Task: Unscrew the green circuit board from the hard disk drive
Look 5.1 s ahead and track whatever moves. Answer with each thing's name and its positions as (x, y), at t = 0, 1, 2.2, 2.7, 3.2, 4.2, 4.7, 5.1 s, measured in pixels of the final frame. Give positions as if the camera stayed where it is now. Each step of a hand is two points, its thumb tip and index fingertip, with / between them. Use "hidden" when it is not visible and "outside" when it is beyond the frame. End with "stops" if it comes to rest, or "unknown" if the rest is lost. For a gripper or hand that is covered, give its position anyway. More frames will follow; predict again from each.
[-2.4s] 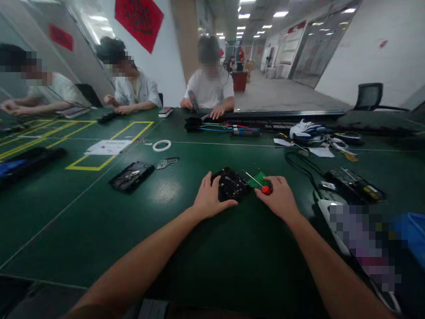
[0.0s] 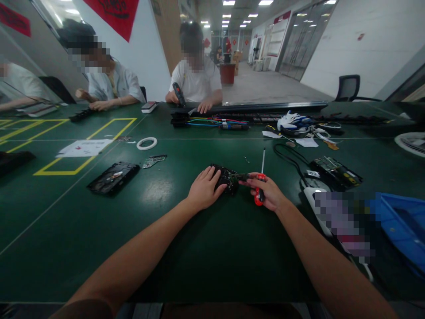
red-handled screwdriver: (261, 176) (258, 177) (253, 177) (254, 177) (253, 179) stops
green circuit board: (242, 177) (234, 179) (231, 182) stops
left hand: (226, 185)/(222, 171) (229, 189)/(230, 174) (223, 193)/(223, 178) (222, 193)/(224, 179) (224, 194)/(225, 180) (224, 193)/(225, 179) (224, 194)/(227, 182) (226, 198)/(230, 185)
right hand: (246, 180)/(248, 175) (242, 180)/(243, 172) (238, 183)/(240, 172) (239, 181)/(243, 172) (239, 186)/(242, 175) stops

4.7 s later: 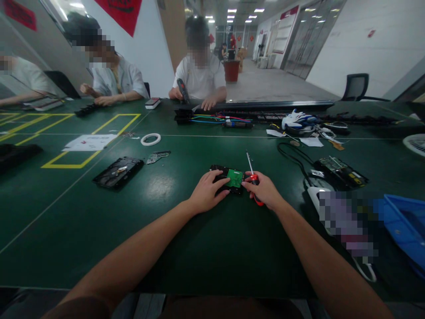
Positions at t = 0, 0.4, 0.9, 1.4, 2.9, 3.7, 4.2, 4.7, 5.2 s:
left hand: (227, 192)/(230, 179) (229, 195)/(233, 182) (237, 196)/(241, 179) (238, 196)/(239, 179) (231, 193)/(229, 176) (226, 192)/(227, 185) (228, 193)/(229, 182) stops

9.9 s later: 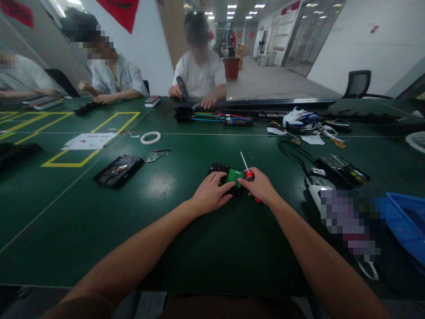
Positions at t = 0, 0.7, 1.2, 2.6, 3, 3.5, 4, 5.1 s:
red-handled screwdriver: (250, 175) (250, 174) (256, 172) (265, 163) (268, 166) (254, 158) (259, 159) (253, 162)
left hand: (230, 195)/(235, 182) (229, 195)/(235, 182) (199, 178)/(203, 178) (212, 174)/(217, 174) (212, 179)/(214, 188) (247, 191)/(243, 180) (242, 191)/(243, 180) (232, 194)/(238, 187)
right hand: (238, 178)/(243, 173) (238, 177)/(244, 173) (248, 171)/(251, 168) (258, 164)/(259, 158) (261, 165)/(261, 169) (253, 159)/(254, 160) (260, 160)/(261, 159) (254, 163)/(255, 161)

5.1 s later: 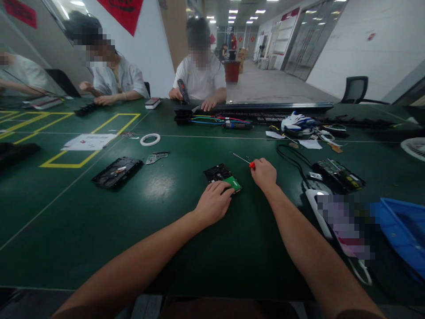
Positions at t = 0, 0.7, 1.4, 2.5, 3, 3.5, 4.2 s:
red-handled screwdriver: (252, 165) (250, 177) (256, 176) stops
green circuit board: (232, 184) (231, 186) (241, 191) (236, 191) (236, 191) (228, 186) hidden
black hard disk drive: (222, 180) (224, 180) (234, 183) (234, 185) (234, 185) (231, 181) (229, 178)
left hand: (230, 198)/(236, 191) (232, 196)/(224, 177) (241, 206)/(242, 186) (236, 201)/(233, 181) (233, 206)/(232, 173) (218, 191)/(227, 173) (236, 191)/(236, 182)
right hand: (253, 166)/(253, 165) (251, 178)/(251, 177) (255, 178)/(255, 179) stops

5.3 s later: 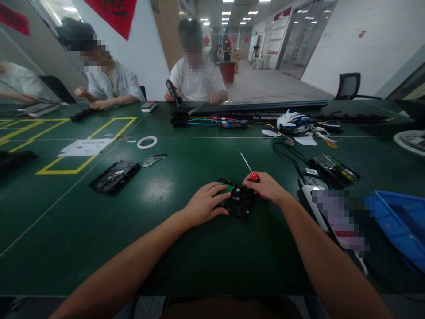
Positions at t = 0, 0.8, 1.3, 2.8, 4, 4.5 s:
left hand: (228, 212)/(232, 195) (224, 181)/(227, 174) (220, 182)/(224, 175) (229, 190)/(231, 179) (233, 201)/(237, 185) (235, 202)/(238, 186)

